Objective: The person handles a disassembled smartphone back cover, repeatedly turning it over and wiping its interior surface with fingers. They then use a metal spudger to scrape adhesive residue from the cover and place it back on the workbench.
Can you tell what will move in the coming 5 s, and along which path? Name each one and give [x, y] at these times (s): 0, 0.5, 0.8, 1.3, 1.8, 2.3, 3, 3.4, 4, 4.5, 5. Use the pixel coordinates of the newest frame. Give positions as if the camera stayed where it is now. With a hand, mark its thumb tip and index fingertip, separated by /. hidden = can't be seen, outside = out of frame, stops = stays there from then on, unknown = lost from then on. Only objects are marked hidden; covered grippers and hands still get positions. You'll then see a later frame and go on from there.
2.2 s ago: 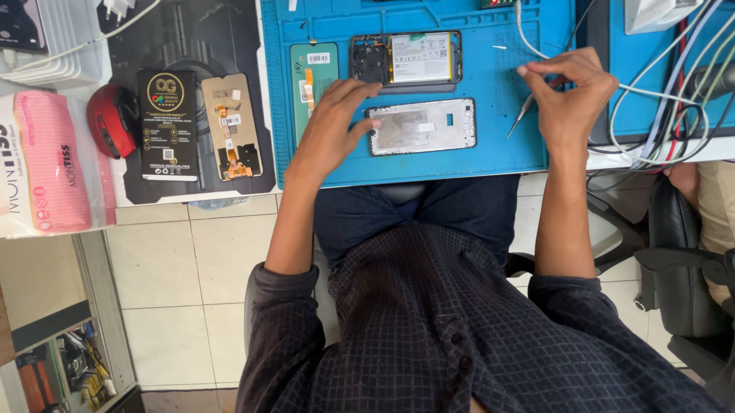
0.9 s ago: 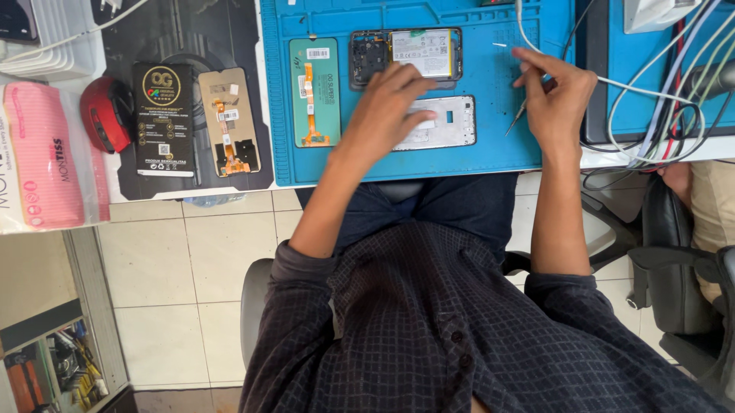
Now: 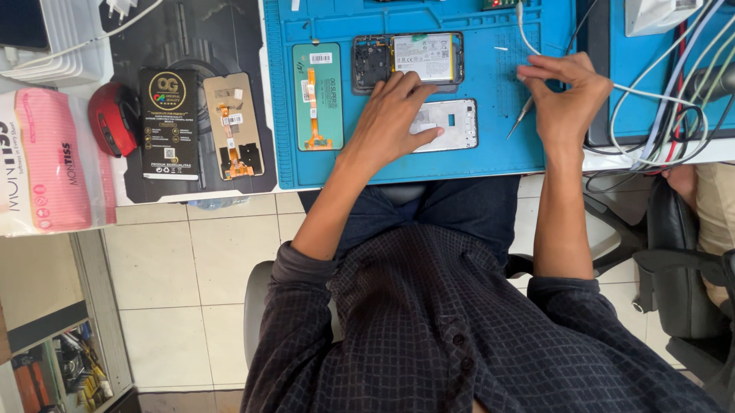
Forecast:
left hand: [437, 135]/[432, 89] [459, 148]/[453, 88] [445, 149]/[452, 86] [441, 148]/[453, 89] [440, 159]/[450, 146] [427, 163]/[436, 147] [424, 169]/[434, 160] [420, 161]/[412, 109] [439, 186]/[443, 153] [434, 186]/[441, 156] [415, 182]/[395, 147]
right hand: [523, 77]/[528, 58] [517, 77]/[522, 61] [522, 67]/[517, 62] [515, 75]/[521, 56] [529, 59]/[524, 53] [526, 60]/[523, 55] [520, 67]/[522, 62] [509, 76]/[528, 85] [532, 60]/[523, 76] [528, 62]/[523, 75] [517, 72]/[528, 68]

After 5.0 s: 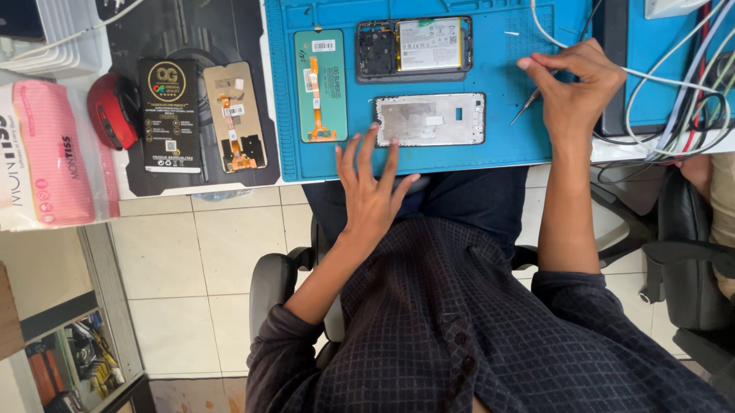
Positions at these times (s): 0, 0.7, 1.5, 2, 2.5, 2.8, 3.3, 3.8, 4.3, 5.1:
left hand: [418, 177]/[397, 141] [443, 188]/[437, 150] [460, 195]/[456, 150] [458, 187]/[452, 142] [474, 186]/[474, 135] [440, 178]/[397, 125] [407, 186]/[383, 132] [434, 202]/[423, 146] [420, 157]/[404, 108] [380, 107]/[372, 98]
right hand: [526, 61]/[538, 57] [492, 87]/[507, 90] [478, 126]/[494, 69] [479, 158]/[491, 67] [477, 144]/[487, 56] [480, 146]/[482, 62] [482, 144]/[483, 65] [483, 144]/[485, 65] [484, 141]/[487, 64] [483, 145]/[484, 70]

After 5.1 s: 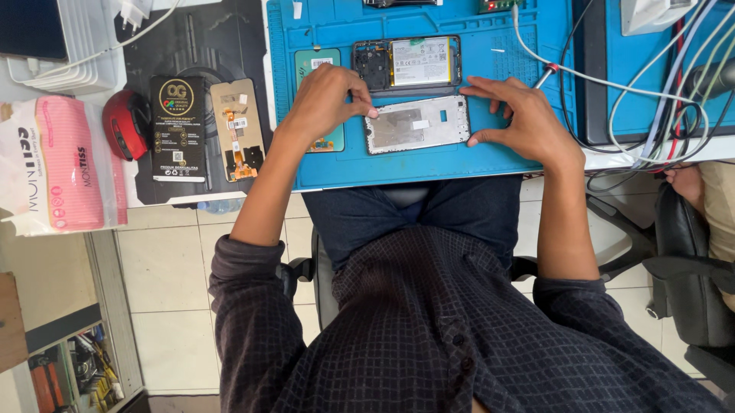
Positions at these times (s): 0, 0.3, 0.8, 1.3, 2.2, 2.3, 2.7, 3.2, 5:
left hand: [375, 114]/[367, 106] [379, 110]/[366, 104] [395, 98]/[362, 105] [432, 106]/[423, 101] [447, 133]/[432, 95] [437, 128]/[418, 95] [398, 166]/[373, 83] [394, 165]/[377, 86] [413, 163]/[394, 99]
right hand: [472, 149]/[470, 78] [473, 149]/[470, 80] [473, 149]/[469, 80] [472, 151]/[465, 86] [472, 150]/[472, 79] [473, 151]/[473, 79] [496, 104]/[500, 86] [518, 57]/[519, 50] unknown

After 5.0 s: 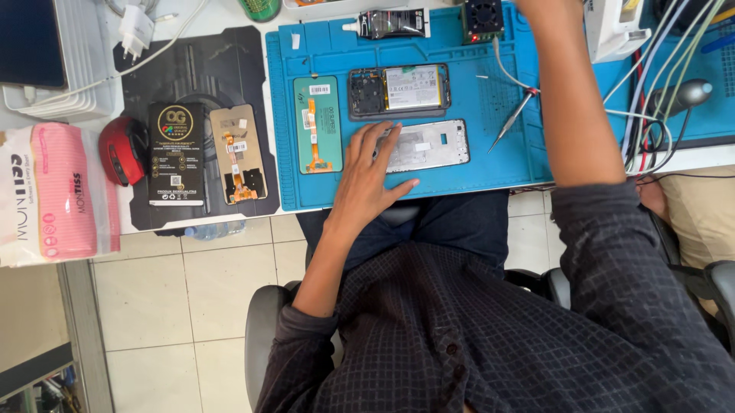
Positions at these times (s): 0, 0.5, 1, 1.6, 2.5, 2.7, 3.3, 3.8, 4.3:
silver screwdriver with red cap: [512, 118] [512, 118] [512, 118] [512, 118] [548, 133] [541, 128] [550, 119] [543, 111] [539, 115]

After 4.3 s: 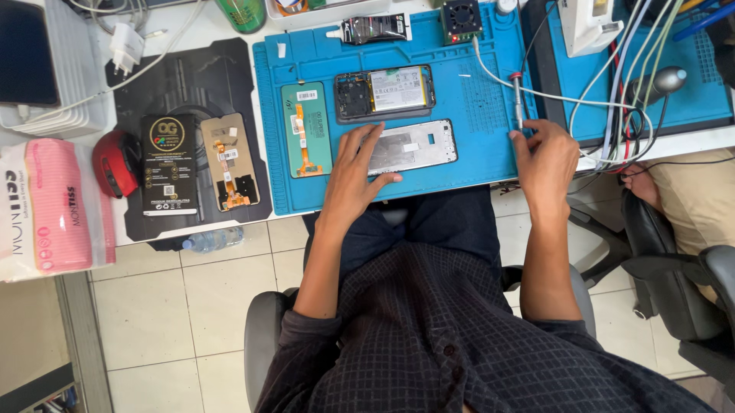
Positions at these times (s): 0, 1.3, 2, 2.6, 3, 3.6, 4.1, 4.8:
silver screwdriver with red cap: [519, 109] [512, 101] [512, 101] [512, 101] [512, 101] [512, 105] [503, 112] [483, 111]
left hand: [403, 182]/[381, 124] [394, 176]/[379, 120] [393, 176]/[393, 140] [394, 176]/[392, 139] [393, 176]/[390, 136] [391, 177]/[388, 135] [391, 175]/[387, 132] [415, 148]/[419, 138]
right hand: [512, 134]/[525, 125] [451, 126]/[451, 121] [444, 129]/[451, 130] [470, 117]/[465, 106] [457, 131]/[470, 126] [496, 122]/[509, 97] [503, 126]/[512, 110] [485, 122]/[491, 113]

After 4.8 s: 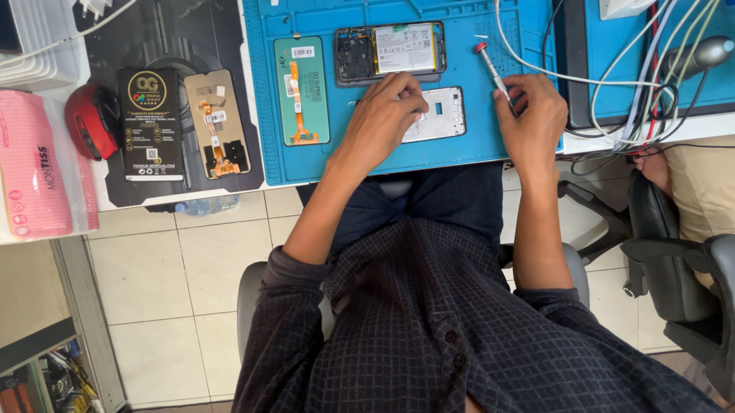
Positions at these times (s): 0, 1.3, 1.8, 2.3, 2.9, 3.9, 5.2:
left hand: [420, 120]/[424, 110] [422, 120]/[420, 114] [423, 120]/[420, 101] [417, 141]/[414, 103] stops
right hand: [499, 93]/[506, 83] [458, 57]/[465, 55] unknown

